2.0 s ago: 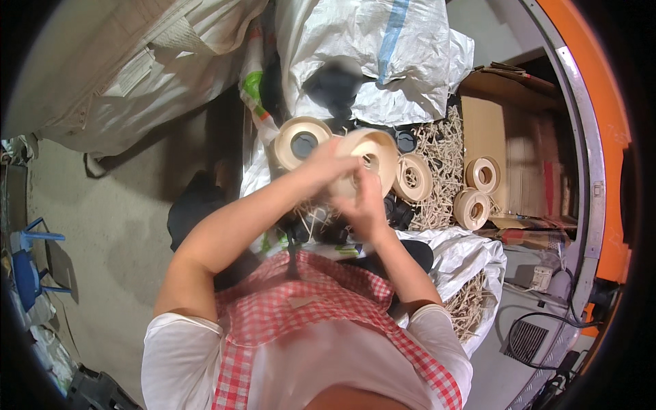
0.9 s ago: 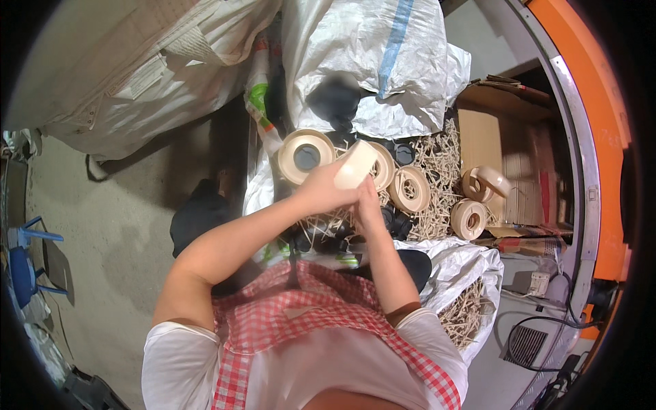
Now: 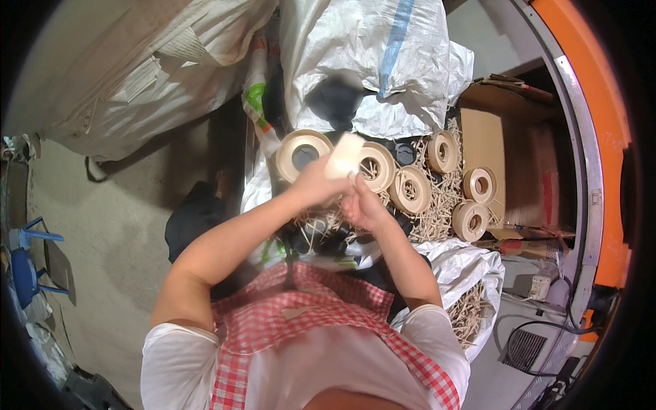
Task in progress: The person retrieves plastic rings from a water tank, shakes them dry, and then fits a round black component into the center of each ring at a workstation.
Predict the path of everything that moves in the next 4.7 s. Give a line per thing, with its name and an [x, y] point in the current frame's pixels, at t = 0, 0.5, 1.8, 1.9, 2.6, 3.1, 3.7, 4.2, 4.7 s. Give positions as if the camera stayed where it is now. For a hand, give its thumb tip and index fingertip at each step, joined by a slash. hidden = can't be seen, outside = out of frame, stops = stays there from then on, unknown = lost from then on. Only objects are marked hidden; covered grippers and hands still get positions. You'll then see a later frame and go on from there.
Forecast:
beige plastic ring: [341, 164] [319, 138] [317, 132] [317, 132] [317, 132] [317, 132] [317, 132] hidden hidden
beige plastic ring: [373, 167] [376, 165] [320, 167] [325, 167] [342, 165] [345, 207] [352, 191] [325, 145] [329, 143]
beige plastic ring: [410, 190] [410, 190] [410, 190] [410, 190] [410, 190] [410, 190] [410, 190] [417, 193] [377, 189]
round black cap: hidden hidden hidden hidden [354, 230] [354, 215] [339, 171] [329, 144] [333, 142]
left hand: [349, 180]/[343, 157] [296, 150]/[293, 145] [321, 147]/[313, 115] [322, 146]/[314, 115] [352, 161]/[347, 138] [362, 201]/[370, 185] [360, 203]/[362, 176] [304, 144]/[287, 134] [364, 198]/[370, 177]
right hand: [342, 193]/[353, 176] [365, 185]/[369, 176] [284, 214]/[279, 205] [280, 217]/[274, 206] [353, 236]/[358, 236] [349, 225]/[357, 210] [351, 198]/[359, 186] [413, 192]/[429, 190] [402, 209]/[386, 207]

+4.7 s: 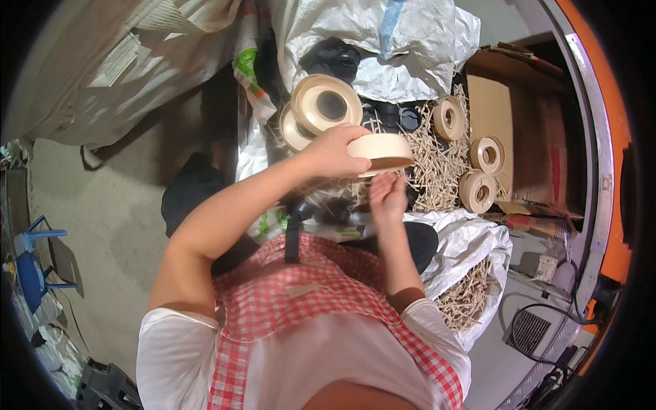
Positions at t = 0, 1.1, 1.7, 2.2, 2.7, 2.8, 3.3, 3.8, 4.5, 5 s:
beige plastic ring: [379, 154] [361, 147] [352, 160] [349, 172] [357, 168] [356, 174] [356, 181] [370, 160] [317, 114] [329, 104]
beige plastic ring: [449, 118] [449, 118] [449, 118] [449, 118] [449, 118] [449, 118] [449, 118] [449, 118] [448, 123] [399, 134]
round black cap: hidden [374, 158] [366, 171] [360, 182] [368, 176] [369, 175] [360, 186] [338, 150] [313, 114] [328, 102]
left hand: [365, 163]/[372, 141] [365, 171]/[368, 139] [368, 169]/[368, 159] [362, 164]/[361, 165] [372, 166]/[375, 160] [369, 166]/[371, 162] [377, 164]/[372, 165] [378, 175]/[377, 158] [299, 98]/[276, 94] [386, 150]/[380, 130]
right hand: [406, 176]/[389, 174] [373, 159]/[370, 146] [360, 166]/[368, 155] [349, 193]/[357, 162] [354, 192]/[370, 153] [356, 190]/[373, 151] [358, 187]/[356, 177] [381, 171]/[375, 151] [431, 141]/[435, 137] [408, 137]/[417, 126]

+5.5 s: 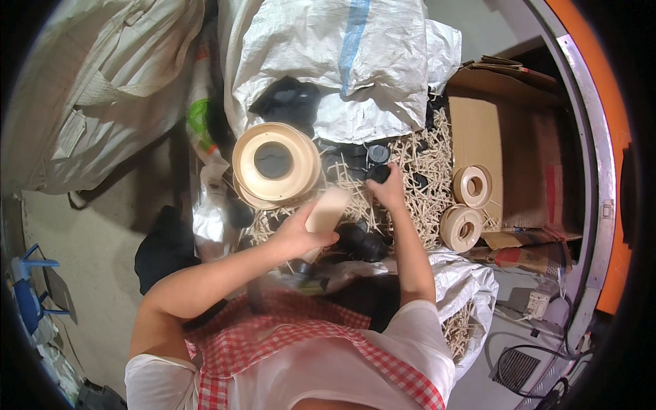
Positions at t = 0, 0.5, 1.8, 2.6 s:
beige plastic ring: [323, 220] [305, 267] [283, 259] [325, 241]
round black cap: [378, 173] [335, 260] hidden [344, 216]
left hand: [332, 236]/[327, 199] [328, 253]/[340, 219] [314, 252]/[318, 218] [264, 186]/[239, 154]
right hand: [370, 181]/[390, 164] [320, 265]/[323, 231] [325, 244]/[338, 229] [338, 225]/[339, 189]

